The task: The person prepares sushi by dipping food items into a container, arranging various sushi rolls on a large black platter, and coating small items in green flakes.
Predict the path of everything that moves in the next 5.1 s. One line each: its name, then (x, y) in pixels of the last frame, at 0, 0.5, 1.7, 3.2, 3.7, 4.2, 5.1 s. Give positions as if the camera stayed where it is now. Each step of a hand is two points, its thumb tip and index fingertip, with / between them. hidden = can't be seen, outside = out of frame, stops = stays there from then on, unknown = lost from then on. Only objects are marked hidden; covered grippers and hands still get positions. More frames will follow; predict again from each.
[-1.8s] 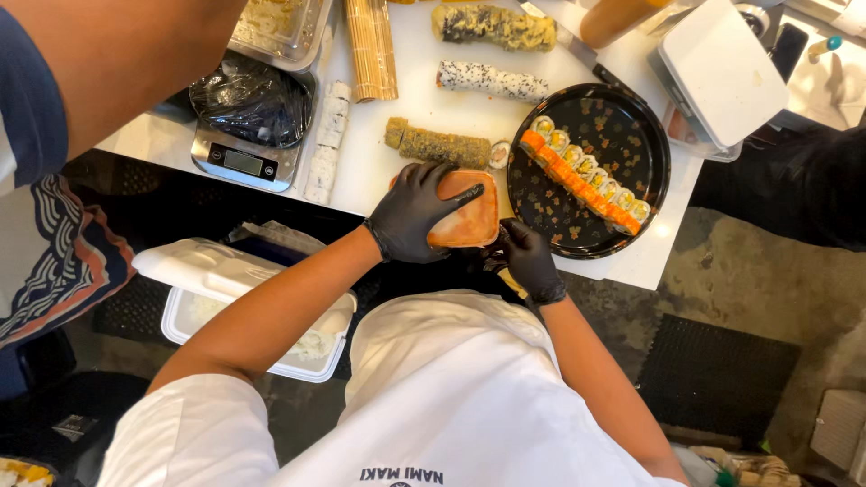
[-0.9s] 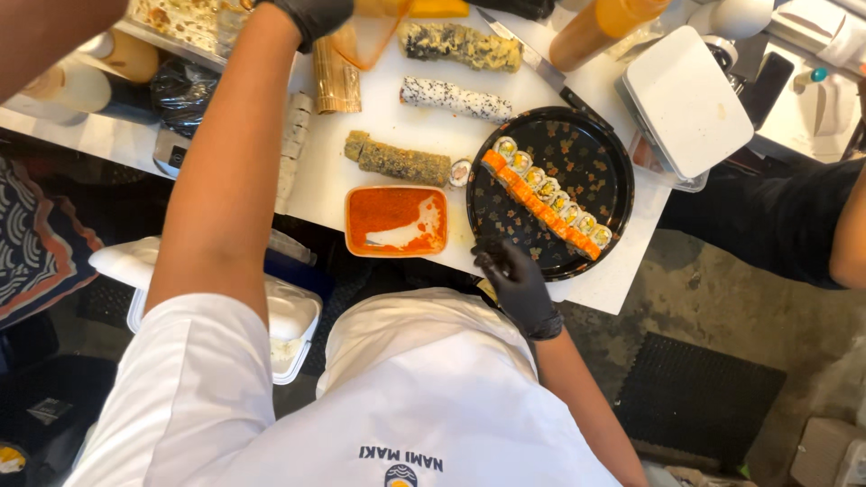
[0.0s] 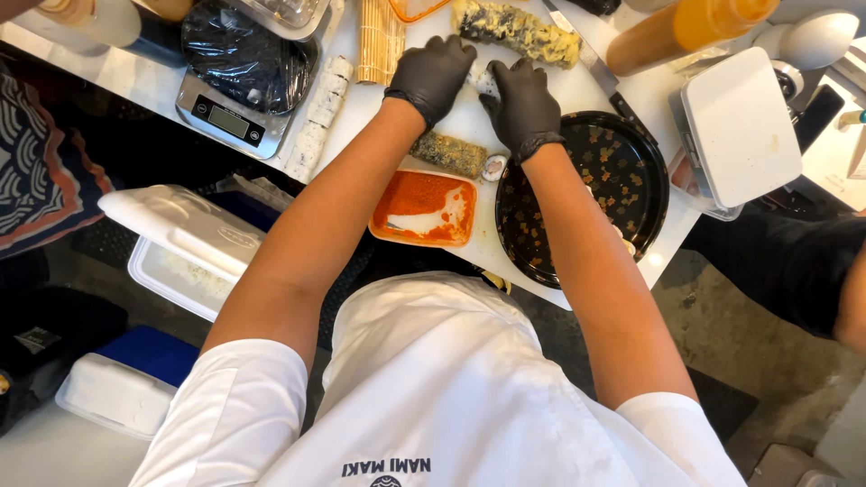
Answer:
sesame sushi roll half: (483, 81) (492, 110) (404, 219) (403, 232) (609, 188) (599, 169) (588, 165)
sesame sushi roll half: (448, 86) (412, 81) stops
left hand: (446, 75)/(462, 56) (471, 113)/(487, 81) (384, 221)/(388, 207) (394, 255)/(397, 219) (589, 181)/(619, 164) (581, 179)/(602, 151) (561, 150)/(583, 142)
right hand: (481, 104)/(490, 70) (486, 129)/(502, 84) (417, 236)/(416, 205) (415, 251)/(412, 216) (598, 198)/(629, 171) (594, 184)/(623, 160) (595, 184)/(610, 158)

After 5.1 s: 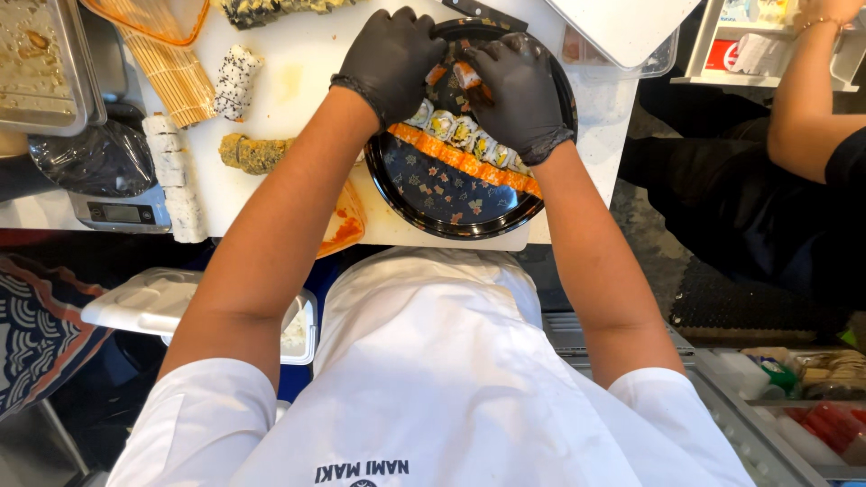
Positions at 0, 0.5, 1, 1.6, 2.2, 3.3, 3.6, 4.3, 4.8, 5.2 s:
sesame sushi roll half: (457, 74) (444, 68) (438, 76) (496, 81) (500, 87) (465, 92) (472, 94) (441, 83) stops
sesame sushi roll half: (237, 82) (237, 82) (237, 82) (237, 82) (237, 82) (237, 82) (237, 82) (271, 62) (293, 49) (300, 52)
left hand: (412, 76)/(431, 53) (417, 68)/(437, 47) (404, 77)/(424, 54) (476, 92)/(491, 49) (484, 95)/(458, 57) (431, 87)/(462, 65) (459, 96)/(482, 70) unknown
right hand: (472, 93)/(470, 56) (457, 89)/(470, 53) (443, 92)/(450, 75) (500, 94)/(511, 57) (503, 100)/(522, 71) (491, 107)/(496, 85) (487, 107)/(495, 91) (463, 86)/(460, 58) (285, 73)/(248, 45) (302, 76)/(261, 51)

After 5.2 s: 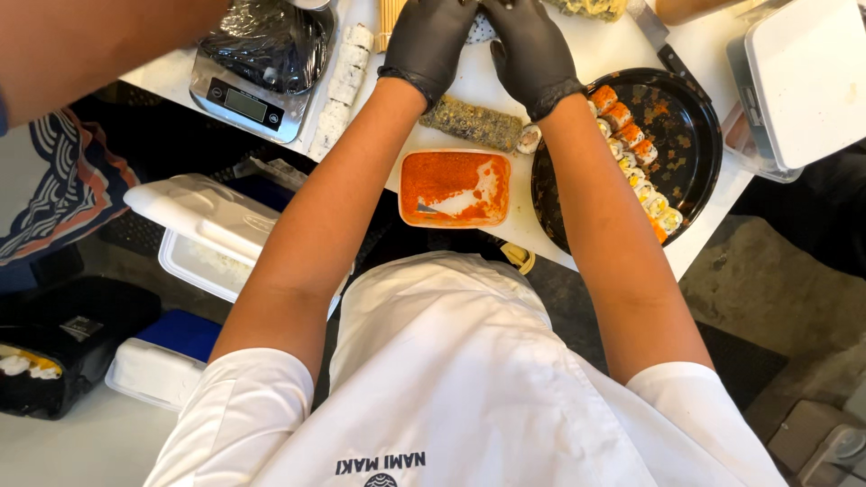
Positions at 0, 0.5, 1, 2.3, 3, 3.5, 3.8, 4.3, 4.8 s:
sesame sushi roll half: (480, 27) (489, 41) (447, 187) (440, 190) (440, 195) (480, 191) (685, 171) (670, 161) (667, 158)
left hand: (449, 29)/(473, 5) (458, 52)/(467, 37) (427, 196)/(426, 175) (434, 207)/(422, 187) (434, 208)/(427, 181) (440, 206)/(423, 184) (519, 188)/(520, 143) (647, 155)/(676, 126) (649, 164)/(667, 133)
right hand: (492, 54)/(480, 13) (490, 65)/(495, 30) (455, 202)/(454, 171) (453, 203)/(454, 184) (453, 207)/(448, 176) (479, 208)/(495, 175) (654, 175)/(684, 150) (644, 163)/(669, 142) (645, 164)/(674, 154)

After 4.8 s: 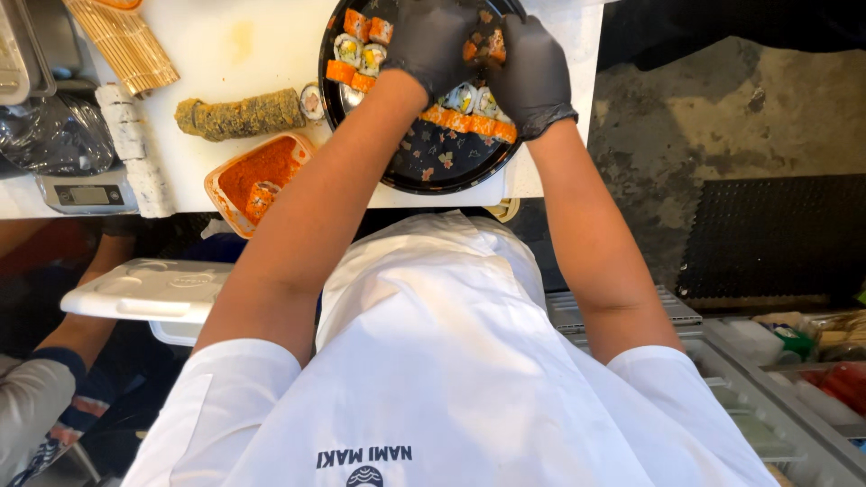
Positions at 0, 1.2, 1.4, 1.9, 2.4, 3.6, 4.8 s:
sesame sushi roll half: (484, 47) (470, 65) (468, 65) (479, 62) (483, 63) (471, 93) (471, 93)
roe-coated sushi piece: (267, 193) hidden hidden hidden hidden (287, 207) (499, 86)
left hand: (484, 62)/(476, 19) (448, 74)/(465, 40) (447, 68)/(471, 36) (444, 55)/(460, 30) (459, 58)/(472, 38) (291, 221)/(271, 208) (488, 87)/(495, 75)
right hand: (485, 63)/(505, 34) (511, 70)/(499, 48) (506, 77)/(495, 52) (497, 72)/(497, 54) (489, 71)/(492, 46) (310, 212)/(290, 197) (521, 102)/(512, 80)

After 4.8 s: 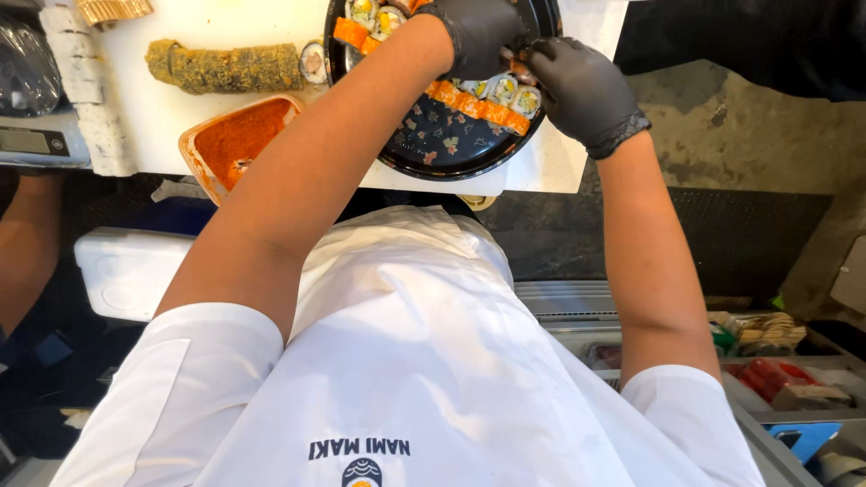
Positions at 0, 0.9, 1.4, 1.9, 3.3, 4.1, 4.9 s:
roe-coated sushi piece: (518, 62) (511, 72) (521, 74) (515, 93) (546, 85) hidden (569, 63)
roe-coated sushi piece: (240, 170) (240, 170) (240, 170) (240, 170) (595, 78) (574, 91) (584, 80)
left hand: (504, 62)/(511, 51) (474, 59)/(490, 45) (479, 55)/(482, 34) (149, 100)/(129, 76) (534, 101)/(558, 71) (550, 102)/(572, 70) (235, 226)/(216, 180)
right hand: (538, 83)/(534, 58) (523, 82)/(525, 67) (537, 83)/(534, 59) (312, 181)/(294, 151) (602, 87)/(624, 56) (596, 105)/(602, 94) (298, 202)/(276, 190)

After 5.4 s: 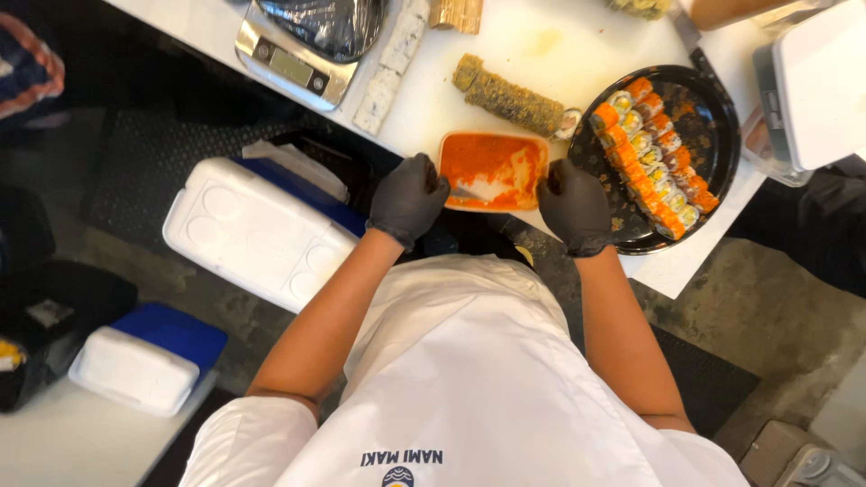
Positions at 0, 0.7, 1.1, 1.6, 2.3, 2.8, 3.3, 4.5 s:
orange plastic container of roe: (492, 172) (418, 184) (386, 184) (364, 312) (104, 233) outside outside hidden
translucent orange lid: hidden outside outside (365, 329) (67, 238) outside outside hidden
left hand: (444, 180)/(428, 179) (371, 213)/(340, 185) (331, 215)/(317, 177) (321, 372)/(281, 342) (21, 272)/outside outside outside outside
right hand: (539, 179)/(549, 176) outside outside (392, 271)/(364, 251) (135, 202)/(117, 154) (182, 103)/(211, 71) (323, 139)/(336, 129) outside

